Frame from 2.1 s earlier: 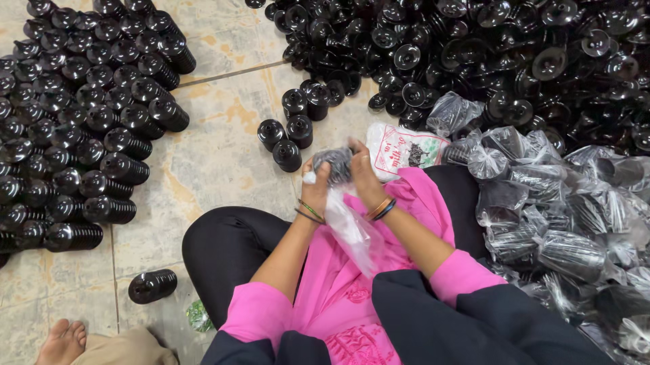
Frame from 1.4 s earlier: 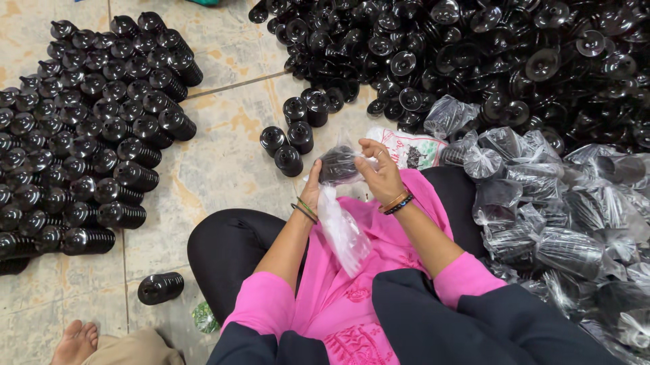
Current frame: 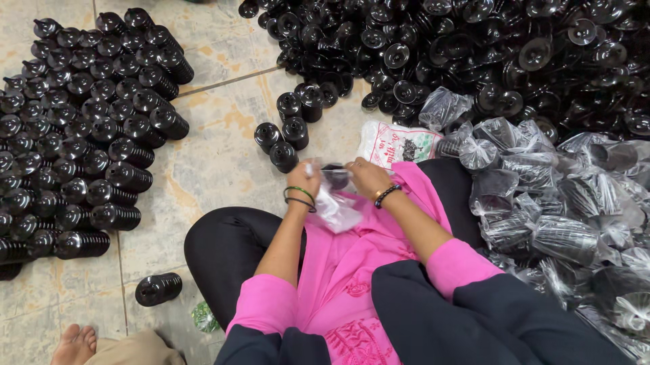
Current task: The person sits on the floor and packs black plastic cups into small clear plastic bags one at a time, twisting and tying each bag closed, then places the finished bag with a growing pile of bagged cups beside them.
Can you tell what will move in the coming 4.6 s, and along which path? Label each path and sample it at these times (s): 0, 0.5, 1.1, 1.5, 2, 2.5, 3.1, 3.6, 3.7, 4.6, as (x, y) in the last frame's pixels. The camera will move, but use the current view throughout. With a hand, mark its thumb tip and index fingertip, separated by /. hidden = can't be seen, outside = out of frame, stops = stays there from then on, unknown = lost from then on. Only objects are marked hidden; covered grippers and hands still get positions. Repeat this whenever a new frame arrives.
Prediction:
stack of black plastic cups: (334, 177) (326, 176) (349, 196) (342, 198) (337, 185) (340, 185) (334, 178) (331, 174) stops
bunch of clear plastic bags: (333, 208) (313, 207) (321, 245) (332, 235) (334, 230) (331, 190) (333, 209) (324, 213) (322, 205) (330, 221)
small clear plastic bag: (333, 174) (328, 174) (349, 192) (342, 195) (336, 182) (339, 182) (333, 175) stops
left hand: (317, 163)/(316, 163) (305, 168)/(306, 176) (344, 192)/(347, 189) (333, 181)/(327, 182) (330, 178)/(325, 181) (337, 174)/(333, 172) (325, 170)/(317, 173) (319, 171)/(308, 177) (318, 171)/(316, 178) (335, 177)/(330, 176)
right hand: (353, 177)/(348, 167) (358, 162)/(359, 162) (341, 177)/(341, 174) (339, 192)/(334, 175) (343, 186)/(343, 182) (343, 174)/(345, 174) (343, 173)/(343, 165) (352, 165)/(353, 164) (350, 170)/(352, 168) (341, 180)/(341, 177)

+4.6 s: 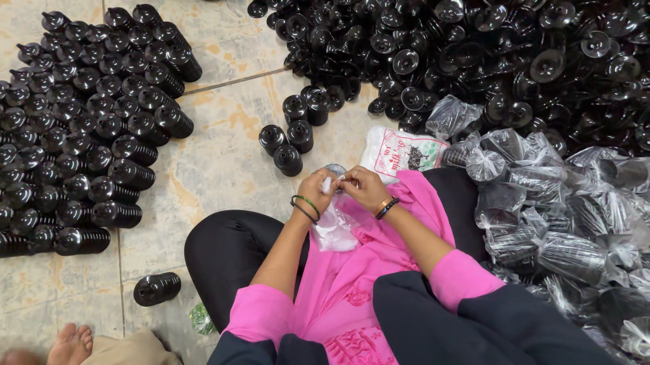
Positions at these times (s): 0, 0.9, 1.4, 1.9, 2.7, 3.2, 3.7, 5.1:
stack of black plastic cups: (334, 176) (342, 180) (334, 179) (342, 175) (450, 188) (552, 200) stops
stack of black plastic cups: (300, 136) (300, 136) (300, 136) (300, 136) (300, 136) (326, 164) hidden (334, 174)
bunch of clear plastic bags: (332, 225) (339, 200) (333, 212) (323, 207) (318, 215) (317, 210) (336, 196) (322, 253)
small clear plastic bag: hidden hidden hidden hidden hidden hidden (342, 182) (330, 223)
left hand: (338, 181)/(334, 181) (342, 191)/(345, 180) (337, 179)/(332, 180) (327, 175)/(315, 181) (313, 169)/(310, 173) (310, 163)/(308, 169) (333, 161)/(330, 154) (327, 191)/(317, 212)
right hand: (345, 184)/(344, 181) (353, 180)/(354, 179) (343, 184)/(346, 180) (358, 173)/(360, 171) (320, 145)/(312, 123) (325, 174)/(316, 158) (345, 167)/(344, 165) (335, 196)/(333, 199)

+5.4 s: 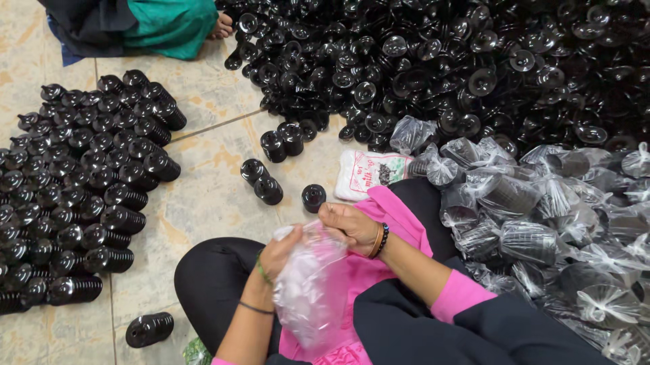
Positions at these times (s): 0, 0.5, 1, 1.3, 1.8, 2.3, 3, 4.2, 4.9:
stack of black plastic cups: (314, 198) (314, 198) (314, 198) (311, 200) (318, 204) (314, 204) (331, 221) (317, 219) (325, 218)
bunch of clear plastic bags: (305, 289) (289, 318) (321, 244) (319, 241) (318, 245) (318, 238) (279, 265) (302, 269) (318, 266)
small clear plastic bag: (320, 253) (333, 311) (313, 207) (313, 205) (319, 210) (314, 204) (325, 209) (319, 218) (324, 218)
left hand: (301, 223)/(309, 237) (298, 309)/(299, 312) (303, 198)/(305, 197) (300, 189)/(299, 194) (305, 207)/(302, 215) (308, 203)/(310, 207) (286, 208)/(290, 205) (312, 209)/(310, 213) (322, 218)/(312, 217)
right hand: (324, 214)/(325, 222) (371, 296)/(361, 296) (318, 185)/(327, 186) (308, 178)/(309, 188) (316, 195)/(319, 195) (323, 202)/(321, 192) (339, 183)/(339, 183) (318, 207)/(322, 205) (322, 228)/(315, 214)

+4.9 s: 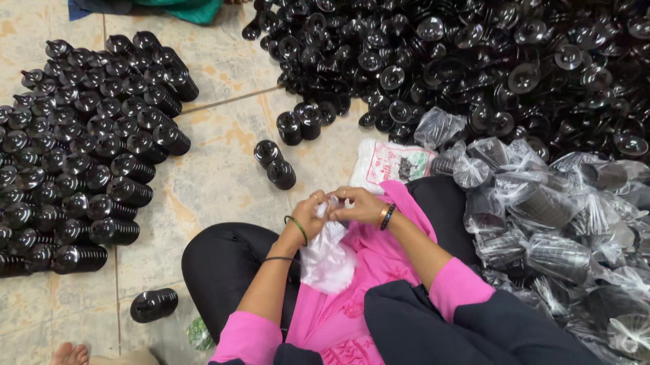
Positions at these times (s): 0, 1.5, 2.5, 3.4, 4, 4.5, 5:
stack of black plastic cups: (340, 210) (336, 207) (317, 189) (323, 193) (320, 189) (323, 194) (327, 189)
bunch of clear plastic bags: (326, 255) (324, 230) (330, 240) (328, 244) (330, 244) (328, 245) (322, 227)
small clear plastic bag: (336, 207) (334, 204) (318, 189) (324, 194) (321, 190) (324, 194) (327, 190)
left hand: (333, 207)/(324, 205) (329, 203)/(324, 202) (324, 194)/(317, 198) (324, 198)/(318, 201) (322, 194)/(315, 196) (322, 195)/(317, 196) (314, 192)/(309, 195)
right hand: (333, 217)/(326, 201) (336, 197)/(336, 193) (332, 196)/(333, 193) (333, 201)/(335, 200) (332, 200)/(332, 192) (331, 201)/(329, 189) (345, 185)/(349, 187)

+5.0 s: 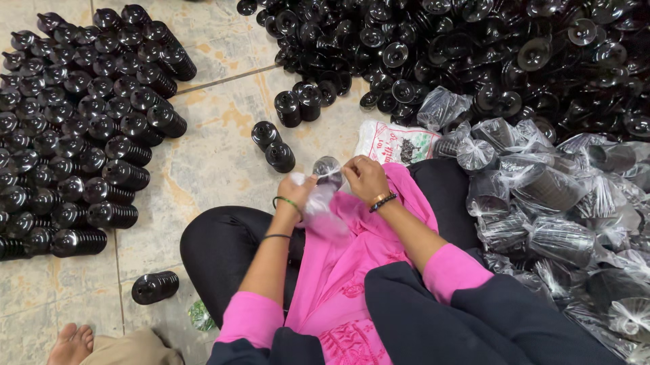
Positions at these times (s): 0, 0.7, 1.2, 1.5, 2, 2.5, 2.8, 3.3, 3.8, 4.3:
stack of black plastic cups: (327, 172) (328, 176) (324, 177) (331, 183) (332, 180) (329, 186) (332, 176) (326, 174) (443, 140) hidden
bunch of clear plastic bags: (322, 211) (332, 222) (324, 210) (325, 213) (325, 210) (323, 197) (330, 206) (330, 210) (316, 200) (319, 200)
small clear plastic bag: (327, 173) (328, 177) (324, 177) (331, 183) (332, 180) (331, 187) (332, 176) (326, 175) (441, 141) hidden
left hand: (313, 175)/(308, 178) (332, 182)/(323, 182) (326, 178)/(317, 180) (330, 183)/(323, 184) (331, 182)/(327, 183) (328, 189)/(334, 184) (330, 183)/(328, 180) (321, 175)/(320, 176) (295, 162)/(301, 166) (303, 172)/(305, 172)
right hand: (345, 168)/(349, 170) (338, 185)/(334, 172) (339, 181)/(342, 172) (335, 186)/(334, 183) (337, 188)/(335, 183) (339, 182)/(339, 182) (338, 181)/(340, 177) (341, 175)/(343, 175) (485, 127)/(483, 127) (475, 131)/(485, 126)

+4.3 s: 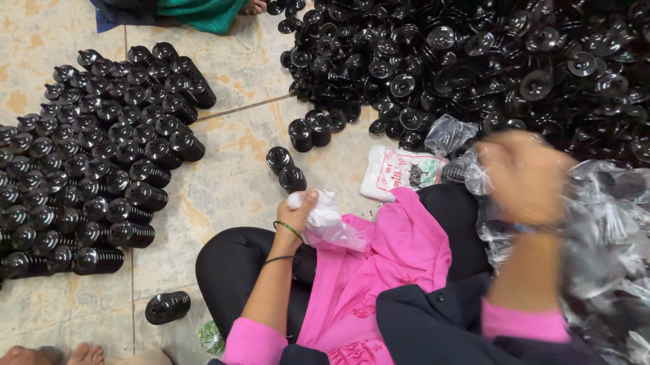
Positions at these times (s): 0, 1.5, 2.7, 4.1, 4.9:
stack of black plastic cups: (319, 128) (319, 128) (319, 128) (319, 128) (340, 200)
bunch of clear plastic bags: (329, 222) (314, 213) (335, 238) (283, 334) (339, 236)
small clear plastic bag: hidden hidden (339, 224) (356, 292) (337, 204)
left hand: (314, 195)/(315, 195) (299, 186)/(298, 185) (333, 206)/(333, 204) (330, 292)/(321, 307) (328, 190)/(327, 199)
right hand: (481, 157)/(491, 153) (401, 242)/(409, 218) (344, 205)/(342, 203) (387, 280)/(388, 284) (341, 180)/(344, 190)

